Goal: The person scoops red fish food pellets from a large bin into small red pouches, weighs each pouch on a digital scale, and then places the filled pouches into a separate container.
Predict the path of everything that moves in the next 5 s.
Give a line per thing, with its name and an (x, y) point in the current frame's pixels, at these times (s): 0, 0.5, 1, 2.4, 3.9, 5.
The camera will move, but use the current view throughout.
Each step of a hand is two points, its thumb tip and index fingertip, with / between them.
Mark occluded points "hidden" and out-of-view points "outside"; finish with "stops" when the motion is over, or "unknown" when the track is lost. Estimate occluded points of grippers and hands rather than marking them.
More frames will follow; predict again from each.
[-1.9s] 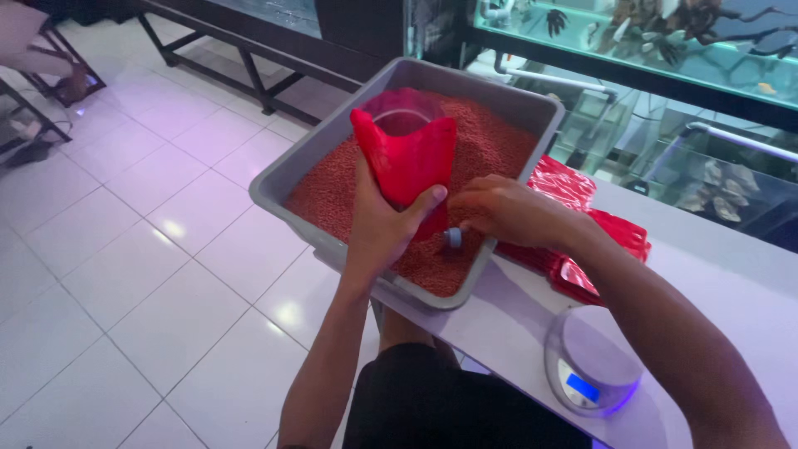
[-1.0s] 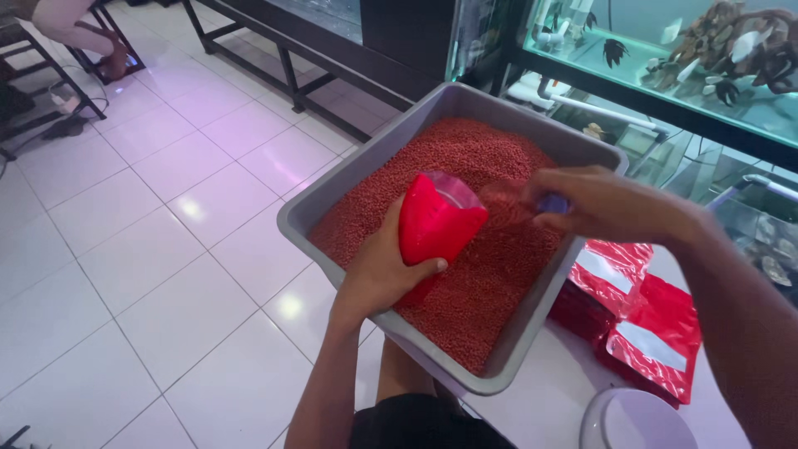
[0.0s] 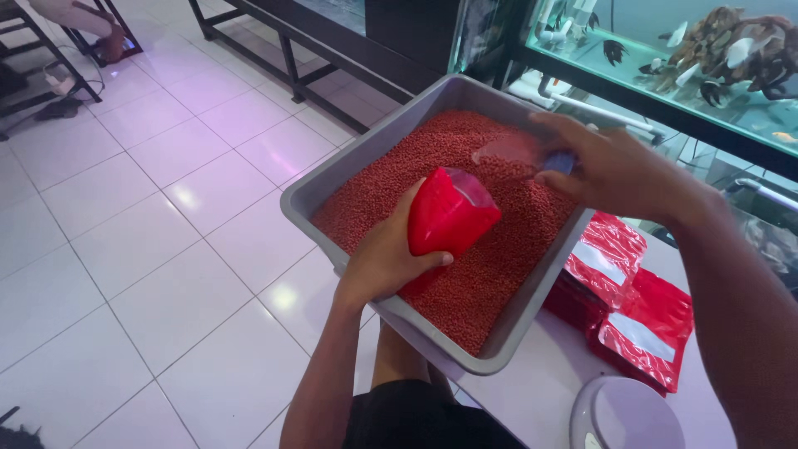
red stand-up pouch: (449, 220) (443, 215) (457, 232) (595, 245) (717, 433) (698, 414)
clear bottle scoop with blue cap: (524, 156) (486, 241) (549, 157) (465, 282) stops
left hand: (456, 266)/(428, 182) (464, 262)/(416, 172) (460, 284)/(438, 192) (636, 324)/(573, 207) outside/(706, 369) outside/(690, 401)
right hand: (544, 181)/(529, 118) (500, 268)/(491, 237) (579, 196)/(566, 128) (602, 295)/(610, 319) outside/(719, 438) outside/(699, 435)

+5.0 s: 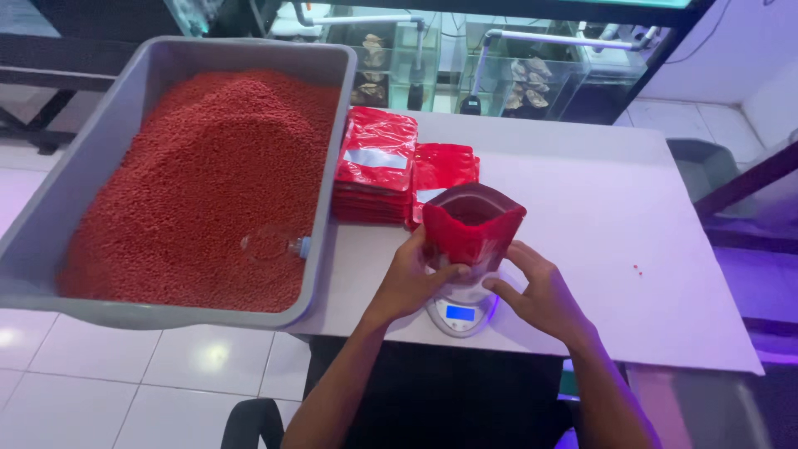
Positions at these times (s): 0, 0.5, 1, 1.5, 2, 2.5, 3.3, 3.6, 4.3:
red stand-up pouch: (470, 234) (385, 209) (330, 200) (346, 197) (435, 206) (481, 229) (480, 234) (481, 235) (468, 232)
left hand: (473, 275)/(459, 228) (392, 241)/(364, 198) (319, 218)/(327, 188) (340, 214)/(330, 189) (433, 252)/(417, 209) (476, 268)/(467, 234) (458, 261)/(448, 198) (459, 258)/(449, 197) (462, 272)/(450, 238)
right hand: (481, 284)/(483, 248) (436, 275)/(481, 186) (391, 245)/(418, 146) (407, 245)/(425, 179) (427, 279)/(439, 238) (453, 283)/(468, 257) (485, 263)/(492, 220) (488, 256)/(494, 219) (476, 260)/(484, 220)

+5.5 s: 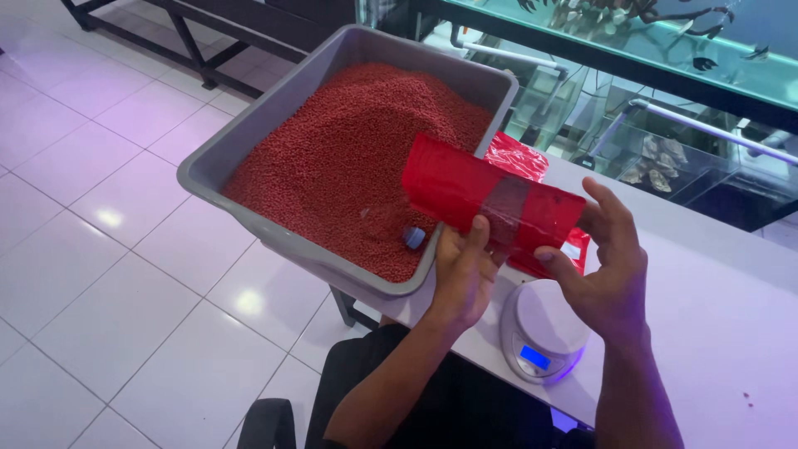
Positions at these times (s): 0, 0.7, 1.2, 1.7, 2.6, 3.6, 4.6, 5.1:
red stand-up pouch: (490, 202) (506, 212) (593, 275) (606, 294) (612, 291) (600, 308) (595, 316) (600, 318)
left hand: (482, 222)/(476, 187) (517, 234)/(490, 193) (585, 303)/(582, 270) (599, 328)/(598, 254) (602, 314)/(602, 252) (607, 312)/(617, 284) (606, 304)/(610, 287) (603, 303)/(594, 293)
right hand: (539, 249)/(589, 182) (532, 280)/(574, 227) (551, 316)/(571, 294) (588, 324)/(610, 290) (604, 314)/(625, 279) (607, 308)/(625, 290) (620, 318)/(637, 314) (642, 325)/(650, 326)

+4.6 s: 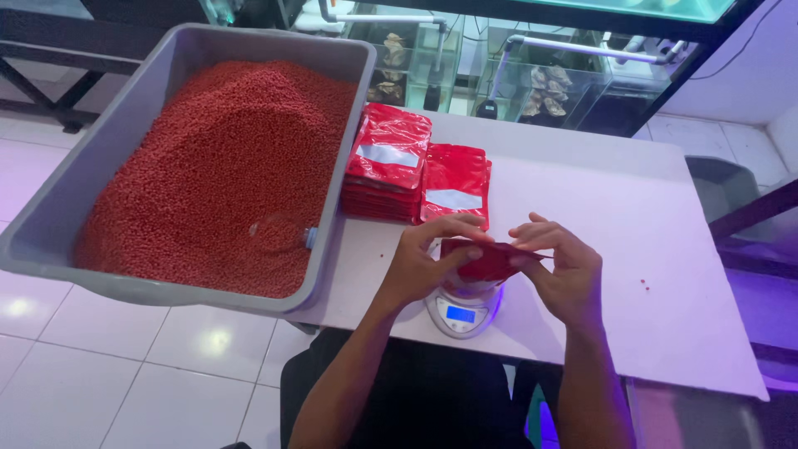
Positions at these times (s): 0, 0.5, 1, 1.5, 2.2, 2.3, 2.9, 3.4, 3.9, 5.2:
red stand-up pouch: (481, 264) (484, 266) (482, 269) (487, 268) (506, 255) (517, 254) (663, 321) outside outside outside
left hand: (483, 252)/(482, 234) (479, 251)/(470, 244) (498, 258)/(494, 246) (476, 251)/(477, 237) (490, 283)/(483, 246) (503, 281)/(495, 244) (643, 341)/(653, 297) outside/(785, 427) outside outside
right hand: (505, 257)/(518, 249) (522, 259)/(531, 257) (498, 258)/(505, 250) (529, 267)/(537, 260) (501, 282)/(509, 254) (509, 282)/(520, 251) (641, 346)/(663, 324) outside outside outside

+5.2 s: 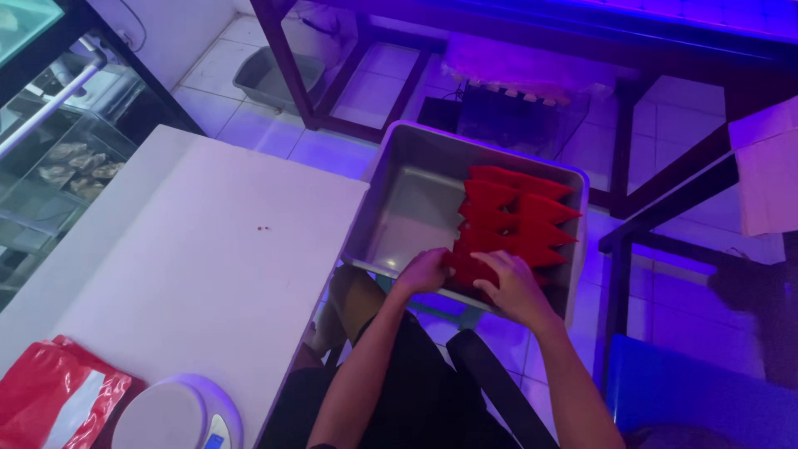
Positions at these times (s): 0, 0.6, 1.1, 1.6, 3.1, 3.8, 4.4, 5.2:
red stand-up pouch: (60, 402) (60, 402) (60, 402) (60, 402) (54, 407) (105, 390) (87, 410) (101, 438)
left hand: (455, 274)/(457, 267) (458, 283)/(453, 274) (459, 263)/(456, 225) (402, 238)/(398, 210) outside outside outside outside
right hand: (473, 282)/(470, 255) (483, 286)/(483, 284) (460, 278)/(466, 236) (422, 269)/(422, 212) outside (72, 387)/(88, 407) (137, 334)/(125, 331) outside

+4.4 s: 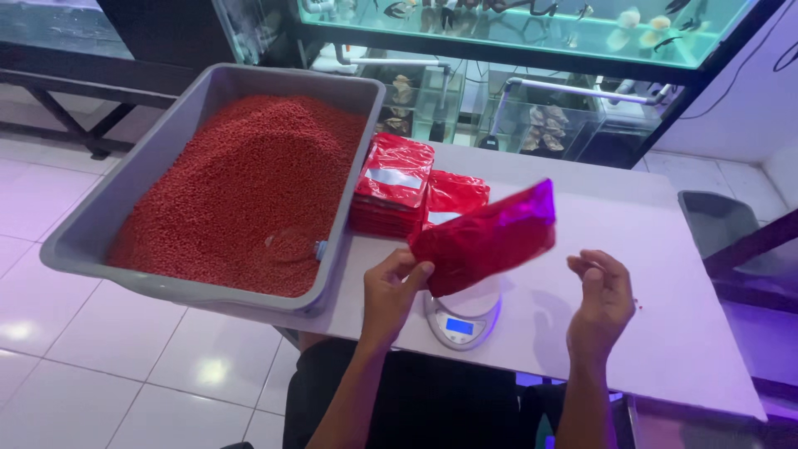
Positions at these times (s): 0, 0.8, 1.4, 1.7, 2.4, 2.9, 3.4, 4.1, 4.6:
red stand-up pouch: (484, 239) (482, 258) (479, 257) (480, 239) (522, 249) (515, 249) (506, 270) (508, 260) (500, 268)
left hand: (432, 264)/(431, 260) (532, 308)/(513, 298) (511, 290)/(513, 272) (524, 289)/(539, 271) (467, 235)/(442, 211) (435, 227)/(441, 227) (422, 229)/(447, 227) (437, 234)/(436, 214) (520, 341)/(536, 243)
right hand: (594, 269)/(589, 258) (514, 318)/(519, 280) (541, 290)/(525, 292) (538, 307)/(524, 277) (592, 323)/(561, 282) (572, 297)/(562, 277) (572, 303)/(575, 330) (558, 301)/(552, 281) (513, 325)/(533, 330)

